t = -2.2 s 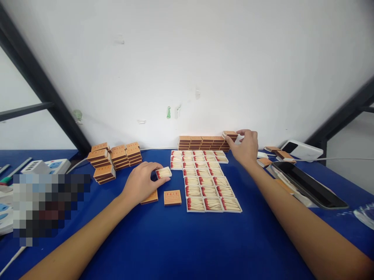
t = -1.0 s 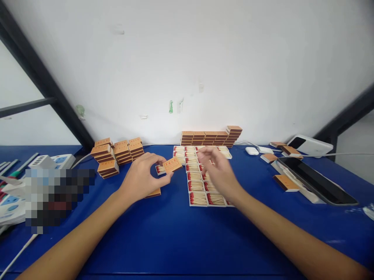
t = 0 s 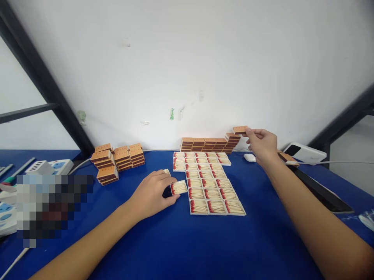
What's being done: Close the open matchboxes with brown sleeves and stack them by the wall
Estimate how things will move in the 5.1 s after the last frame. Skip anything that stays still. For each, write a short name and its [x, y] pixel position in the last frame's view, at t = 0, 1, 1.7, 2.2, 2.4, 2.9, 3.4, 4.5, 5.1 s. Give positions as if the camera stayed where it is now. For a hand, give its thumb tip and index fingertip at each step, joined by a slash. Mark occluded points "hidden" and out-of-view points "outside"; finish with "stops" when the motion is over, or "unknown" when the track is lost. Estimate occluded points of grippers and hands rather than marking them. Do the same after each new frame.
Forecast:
white tray of matches: hidden hidden hidden hidden hidden [167, 184] [164, 176] [166, 182] [166, 184]
brown matchbox sleeve: [241, 130] [235, 133] stops
brown matchbox sleeve: hidden hidden hidden [153, 197] [156, 186] [177, 178] [210, 142] [220, 136] [220, 139]
left hand: [178, 194]/[178, 185] [178, 197]/[180, 187] [179, 197]/[181, 187] [150, 207]/[147, 191] [153, 195]/[152, 190] [177, 187]/[176, 176] [170, 182]/[166, 171] [172, 188]/[169, 177] [172, 190]/[169, 179]
right hand: [244, 126]/[246, 133] [236, 138]/[242, 136] [237, 137]/[243, 135] [234, 139]/[236, 138] [230, 139]/[232, 141] [183, 176]/[184, 181] [211, 141]/[216, 147] [224, 136]/[228, 136] [220, 140]/[223, 137]

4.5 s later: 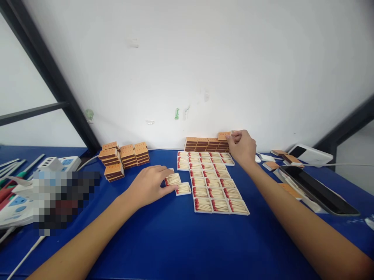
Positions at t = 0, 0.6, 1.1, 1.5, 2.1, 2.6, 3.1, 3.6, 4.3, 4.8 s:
white tray of matches: [171, 170] [171, 170] hidden hidden hidden hidden hidden [171, 175] [176, 195] [185, 191]
white tray of matches: [183, 189] [183, 189] [183, 189] [183, 189] [183, 189] [184, 188] [185, 184] stops
white tray of matches: [173, 180] [172, 182] [176, 174] [185, 173] [187, 179] [193, 175] stops
left hand: [177, 186]/[173, 175] [177, 188]/[173, 177] [180, 178]/[177, 171] [186, 178]/[182, 171] [181, 174]/[180, 175] [180, 182]/[181, 185] [182, 176]/[181, 181] [177, 165]/[174, 168] [174, 199]/[173, 196] [184, 191]/[180, 188]
right hand: [228, 136]/[232, 136] [225, 139]/[227, 137] [224, 144]/[223, 145] [226, 144]/[224, 144] [225, 145]/[224, 144] [225, 145]/[224, 144] [226, 144]/[224, 144] [227, 144]/[224, 144] [227, 143]/[225, 144] [234, 139]/[232, 139]

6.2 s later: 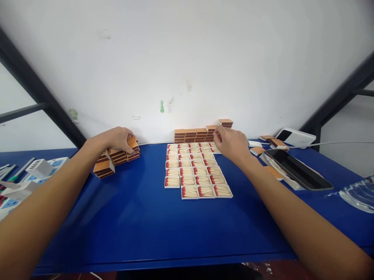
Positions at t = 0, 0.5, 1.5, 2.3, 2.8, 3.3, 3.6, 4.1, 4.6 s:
brown matchbox sleeve: [132, 142] [143, 170] [143, 171] [143, 170] [143, 170] [141, 169] [151, 156] [173, 161] [176, 165]
left hand: [132, 152]/[134, 138] [143, 193]/[147, 166] [146, 185]/[145, 166] [150, 169]/[145, 165] [149, 172]/[145, 167] [144, 175]/[140, 171] [154, 162]/[152, 157] [168, 169]/[168, 159] [176, 173]/[174, 160]
right hand: [217, 135]/[217, 136] [215, 135]/[215, 136] [212, 137]/[212, 138] [212, 137]/[211, 138] [212, 137]/[212, 138] [212, 136]/[212, 138] [192, 145]/[193, 147] [181, 155]/[188, 153] [179, 158]/[183, 166]

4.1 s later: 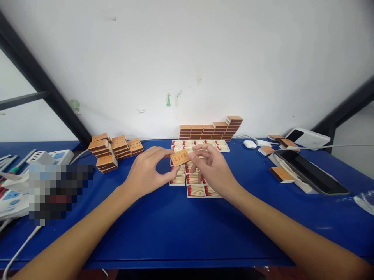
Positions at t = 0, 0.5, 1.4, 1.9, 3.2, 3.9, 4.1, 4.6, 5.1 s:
brown matchbox sleeve: [180, 158] [184, 162] [221, 133] [226, 120] [208, 125] [205, 127] [206, 126] [207, 125] [209, 123]
white tray of matches: hidden [173, 167] [177, 190] stops
brown matchbox sleeve: [144, 168] [144, 168] [144, 168] [144, 168] [144, 168] [144, 168] [144, 168] [144, 168] [153, 162]
left hand: [175, 166]/[175, 155] [183, 171]/[181, 156] [180, 200]/[180, 186] [184, 200]/[181, 178] [157, 163]/[144, 162] [157, 166]/[144, 164] [158, 166]/[146, 164] [152, 187]/[148, 165] [155, 170]/[152, 165]
right hand: [189, 152]/[195, 149] [187, 155]/[190, 164] [225, 130]/[225, 135] [226, 116]/[228, 123] [208, 129]/[210, 122] [205, 131]/[202, 127] [202, 132]/[199, 127] [196, 136]/[192, 128] [196, 145]/[196, 145]

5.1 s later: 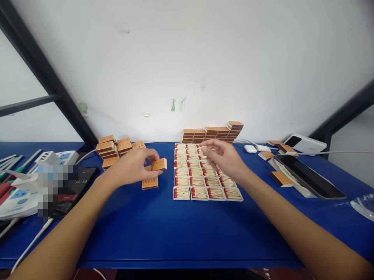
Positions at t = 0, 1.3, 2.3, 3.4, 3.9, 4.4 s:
brown matchbox sleeve: [158, 164] [218, 136] [257, 121] [214, 137] [199, 127] [201, 127]
white tray of matches: hidden [172, 157] [234, 160] hidden [229, 158] [229, 158]
left hand: [161, 172]/[157, 167] [174, 162]/[169, 155] [233, 163]/[234, 156] [210, 141]/[208, 136] [198, 130]/[195, 129] [200, 129]/[198, 124]
right hand: [201, 148]/[200, 148] [220, 132]/[224, 137] [260, 121]/[261, 124] [218, 132]/[220, 138] [240, 139]/[242, 141] [234, 149]/[236, 150]

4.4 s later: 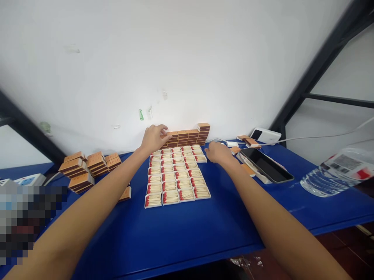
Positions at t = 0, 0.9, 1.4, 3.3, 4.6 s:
brown matchbox sleeve: [126, 194] [121, 196] [152, 172] [213, 130] [205, 128]
left hand: [171, 136]/[169, 131] [125, 199]/[117, 195] [154, 178]/[154, 168] [205, 167]/[203, 161] [197, 151]/[195, 149]
right hand: [206, 150]/[209, 150] [201, 144]/[204, 148] [154, 169]/[163, 163] [218, 128]/[217, 132] [210, 129]/[210, 131]

